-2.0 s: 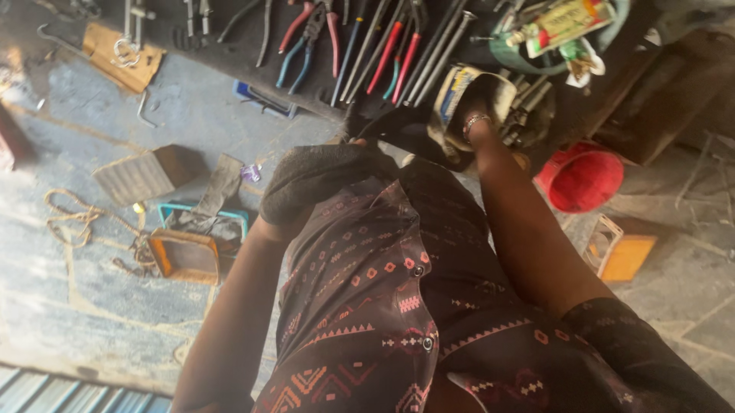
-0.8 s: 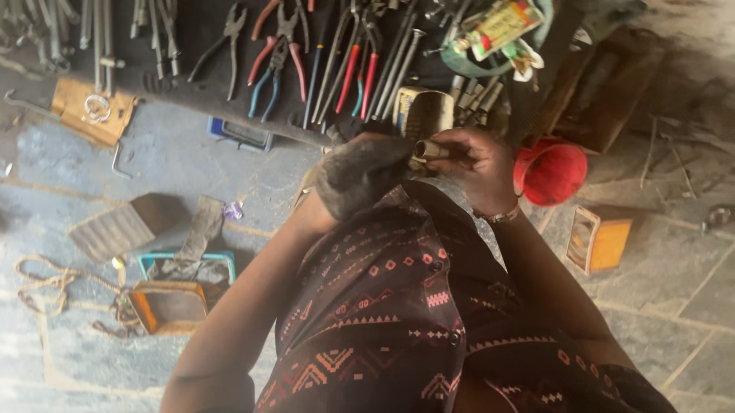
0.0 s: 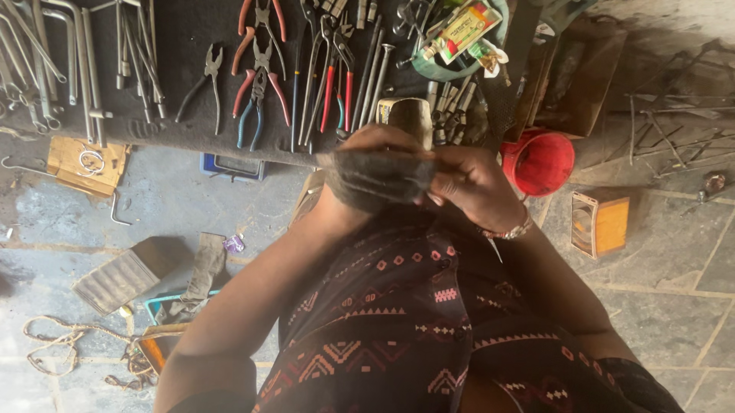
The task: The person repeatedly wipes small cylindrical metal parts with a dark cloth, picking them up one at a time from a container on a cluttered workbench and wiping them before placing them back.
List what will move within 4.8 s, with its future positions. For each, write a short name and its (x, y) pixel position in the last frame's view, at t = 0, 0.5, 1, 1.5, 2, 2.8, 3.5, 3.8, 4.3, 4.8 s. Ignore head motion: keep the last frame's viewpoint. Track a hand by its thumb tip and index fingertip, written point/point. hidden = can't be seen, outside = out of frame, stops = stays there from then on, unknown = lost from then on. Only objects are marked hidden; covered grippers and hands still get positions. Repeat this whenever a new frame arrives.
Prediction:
dark cloth: (379, 179) (386, 158) (383, 150) (353, 167) (334, 251) (287, 200) (303, 165) (375, 149) (384, 156) (385, 152)
metal socket: (442, 169) (435, 161) (433, 158) (465, 113) hidden hidden hidden hidden hidden hidden
wide metal socket: hidden hidden hidden hidden hidden hidden (405, 126) (428, 125) (433, 137) (442, 137)
left hand: (417, 162)/(418, 137) (407, 152)/(409, 157) (408, 161)/(406, 142) (370, 211)/(387, 184) (324, 214)/(322, 201) (296, 220)/(299, 206) (342, 183)/(344, 159) (411, 152)/(408, 123) (420, 145)/(413, 150) (404, 145)/(400, 141)
right hand: (432, 185)/(418, 175) (423, 165)/(432, 148) (424, 170)/(437, 149) (465, 109)/(469, 102) (385, 114)/(380, 115) (402, 120)/(400, 119) (411, 128)/(406, 107) (434, 134)/(428, 100) (439, 145)/(434, 127) (444, 153)/(444, 123)

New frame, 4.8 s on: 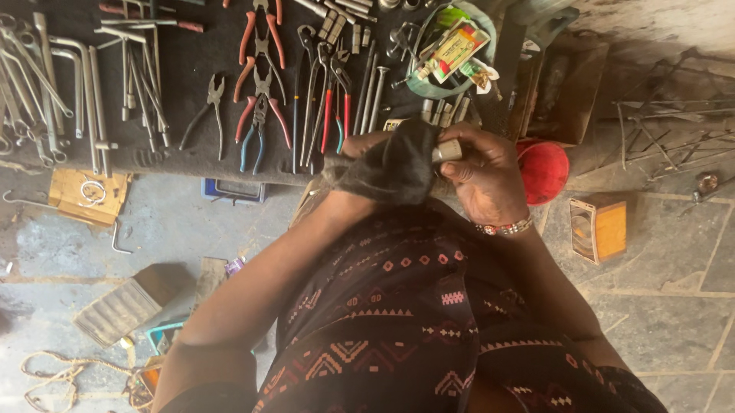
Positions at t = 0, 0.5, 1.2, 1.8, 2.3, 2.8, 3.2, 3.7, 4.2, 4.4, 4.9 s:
dark cloth: (390, 166) (375, 156) (411, 189) (386, 178) (414, 182) (427, 188) (451, 178) (386, 196) (329, 260) (358, 241) (323, 249)
wide metal socket: (448, 150) (454, 149) (466, 147) (435, 150) hidden hidden hidden (483, 134) hidden hidden hidden
left hand: (410, 159)/(405, 155) (412, 156)/(417, 152) (413, 178)/(427, 178) (422, 184)/(425, 168) (424, 185)/(420, 147) (429, 197)/(430, 156) (445, 188)/(450, 159) (361, 193)/(390, 166) (322, 266)/(339, 236) (354, 261)/(363, 229) (303, 258)/(312, 230)
right hand: (451, 165)/(450, 136) (475, 150)/(447, 139) (478, 135)/(460, 156) (439, 155)/(447, 140) (426, 164)/(417, 171) (430, 193)/(424, 169) (475, 169)/(457, 164) (472, 138)/(478, 128) (413, 106)/(407, 102) (406, 123)/(404, 121) (419, 135)/(418, 129)

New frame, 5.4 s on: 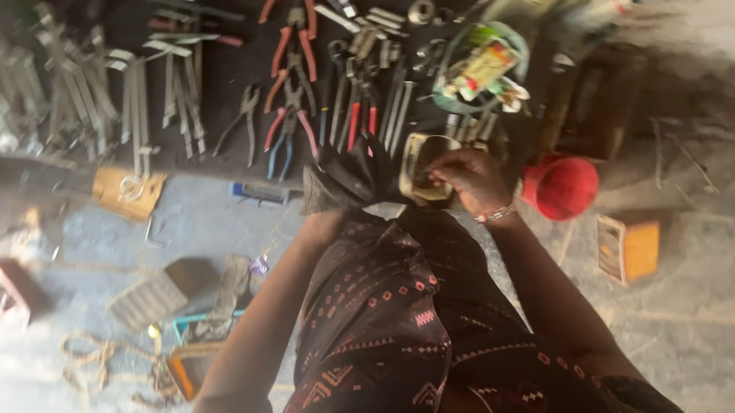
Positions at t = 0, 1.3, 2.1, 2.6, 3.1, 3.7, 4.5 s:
dark cloth: (350, 178) (210, 216) (215, 206) (262, 171) (360, 116) (423, 129) (434, 125)
small metal socket: hidden hidden hidden (351, 117) (448, 118) (466, 137) hidden
left hand: (352, 218)/(360, 210) (215, 209)/(192, 191) (219, 197)/(213, 187) (274, 188)/(276, 179) (380, 131)/(374, 108) (426, 151)/(436, 124) (453, 139)/(454, 123)
right hand: (439, 172)/(436, 166) (365, 118)/(364, 122) (342, 119)/(345, 115) (359, 116)/(340, 110) (462, 116)/(453, 107) (479, 128)/(472, 121) (478, 130)/(477, 118)

